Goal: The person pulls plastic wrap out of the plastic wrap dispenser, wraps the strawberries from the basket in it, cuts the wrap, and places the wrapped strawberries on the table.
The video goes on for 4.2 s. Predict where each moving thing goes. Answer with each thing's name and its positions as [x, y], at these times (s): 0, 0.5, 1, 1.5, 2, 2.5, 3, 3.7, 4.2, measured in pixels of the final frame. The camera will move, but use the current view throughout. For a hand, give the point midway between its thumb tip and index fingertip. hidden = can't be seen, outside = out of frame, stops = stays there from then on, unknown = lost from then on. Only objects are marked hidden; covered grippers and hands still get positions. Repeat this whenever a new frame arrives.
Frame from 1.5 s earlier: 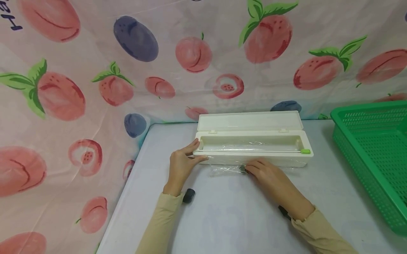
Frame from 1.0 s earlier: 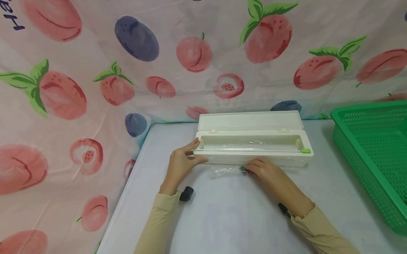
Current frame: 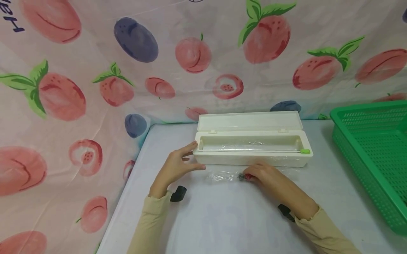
clear plastic wrap sheet: [238, 176] [238, 177] [244, 176] [245, 177] [247, 177] [250, 179] [248, 181] stops
left hand: [202, 155] [216, 168] [241, 181] [246, 181] [249, 181] stops

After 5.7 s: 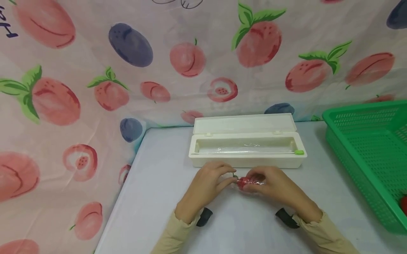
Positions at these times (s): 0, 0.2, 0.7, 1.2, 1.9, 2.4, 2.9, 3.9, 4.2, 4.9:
red strawberry: [245, 183] [247, 176] [251, 166] [247, 163] [244, 165] [239, 171] [245, 181] [240, 171] stops
clear plastic wrap sheet: [244, 181] [244, 175] [245, 163] [242, 157] [243, 160] [240, 167] [246, 177] [240, 174] stops
left hand: [237, 176] [230, 170] [229, 175] [238, 167] [240, 165] [237, 165] [242, 173] [236, 166] [237, 165] [242, 168]
right hand: [245, 185] [246, 178] [252, 168] [250, 164] [245, 172] [255, 165] [255, 159] [244, 174] [242, 170] [235, 179]

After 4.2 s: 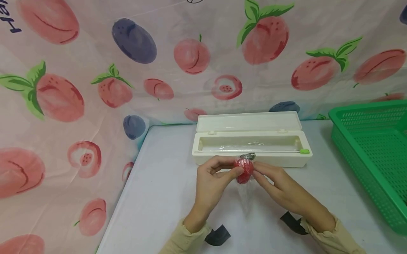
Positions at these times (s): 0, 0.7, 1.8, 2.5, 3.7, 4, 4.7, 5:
left hand: [241, 164] [247, 167] [242, 165] [245, 168] [247, 171] [242, 167] stops
right hand: [246, 169] [239, 178] [240, 188] [252, 179] [253, 168] [250, 166] [246, 166] [246, 169]

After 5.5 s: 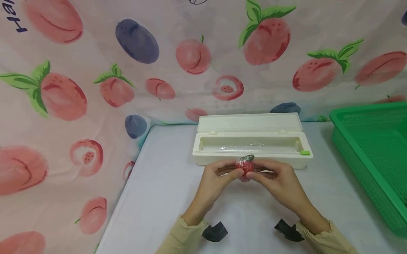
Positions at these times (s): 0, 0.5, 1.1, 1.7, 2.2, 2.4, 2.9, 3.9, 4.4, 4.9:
red strawberry: [245, 169] [241, 169] [220, 170] [191, 178] [177, 182] [177, 183] [173, 184] stops
clear plastic wrap sheet: [245, 169] [241, 169] [220, 169] [191, 177] [177, 182] [177, 183] [173, 184] stops
left hand: [243, 166] [240, 168] [219, 168] [191, 175] [178, 177] [177, 179] [172, 178] [200, 154] [218, 150] [227, 147]
right hand: [247, 169] [243, 169] [257, 168] [271, 169] [279, 169] [280, 170] [281, 170] [280, 157] [270, 148] [264, 146]

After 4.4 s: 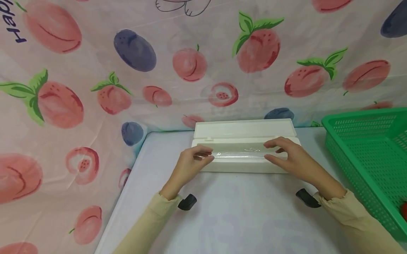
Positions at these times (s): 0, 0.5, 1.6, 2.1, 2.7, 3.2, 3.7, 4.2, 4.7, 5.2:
left hand: [214, 154] [223, 151] [235, 149] [239, 147] [221, 146] [212, 144] [211, 145] [209, 141] [207, 139] [207, 135]
right hand: [265, 152] [259, 150] [257, 146] [256, 142] [257, 140] [261, 145] [275, 146] [279, 137] [282, 132] [286, 128]

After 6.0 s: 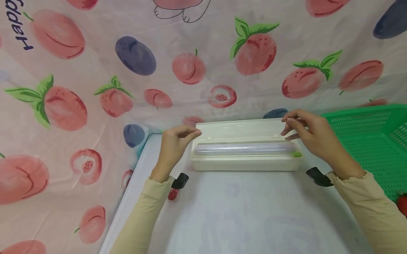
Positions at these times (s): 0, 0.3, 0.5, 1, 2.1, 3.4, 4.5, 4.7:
left hand: [201, 134] [198, 132] [197, 131] [193, 131] [189, 127] [180, 131] [192, 177] [196, 187]
right hand: [283, 122] [285, 119] [286, 118] [289, 116] [294, 109] [301, 119] [292, 170] [289, 181]

